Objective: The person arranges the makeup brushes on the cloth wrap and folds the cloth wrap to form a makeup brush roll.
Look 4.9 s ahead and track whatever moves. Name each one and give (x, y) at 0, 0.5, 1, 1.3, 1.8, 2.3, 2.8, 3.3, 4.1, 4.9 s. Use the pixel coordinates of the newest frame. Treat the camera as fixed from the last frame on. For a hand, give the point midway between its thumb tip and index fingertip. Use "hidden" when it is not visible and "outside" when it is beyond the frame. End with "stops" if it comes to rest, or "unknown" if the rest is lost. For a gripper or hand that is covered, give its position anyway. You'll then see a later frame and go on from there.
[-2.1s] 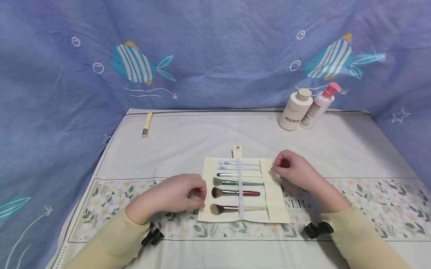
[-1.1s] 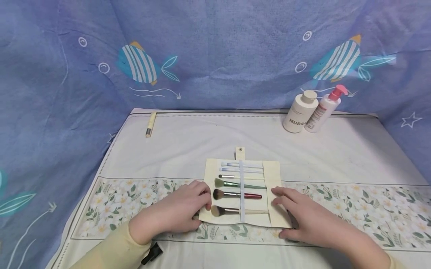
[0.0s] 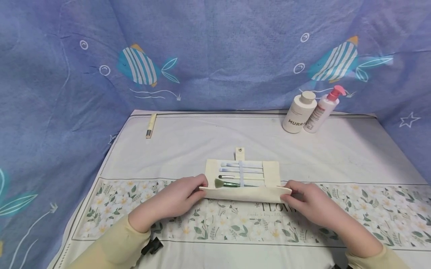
cream cloth wrap with makeup brushes: (244, 182) (242, 181) (241, 180) (242, 180) (241, 181) (241, 181) (241, 181) (241, 181) (242, 176) (242, 171)
left hand: (205, 194) (207, 181) (205, 182) (208, 180) (216, 184) (229, 205) (229, 205) (228, 200) (219, 181) (214, 166)
right hand: (284, 200) (285, 189) (280, 184) (275, 181) (272, 190) (263, 193) (262, 195) (271, 196) (271, 181) (268, 169)

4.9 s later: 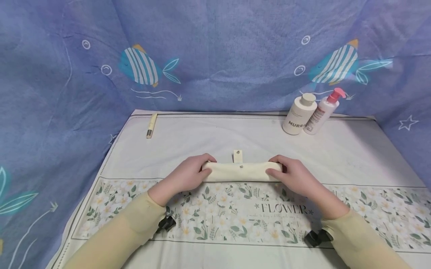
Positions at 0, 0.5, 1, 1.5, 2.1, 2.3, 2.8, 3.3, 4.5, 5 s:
left hand: (214, 166) (213, 163) (222, 171) (230, 187) unknown
right hand: (267, 170) (266, 165) (260, 166) (252, 173) (247, 164) (243, 155) (242, 156) (238, 160) stops

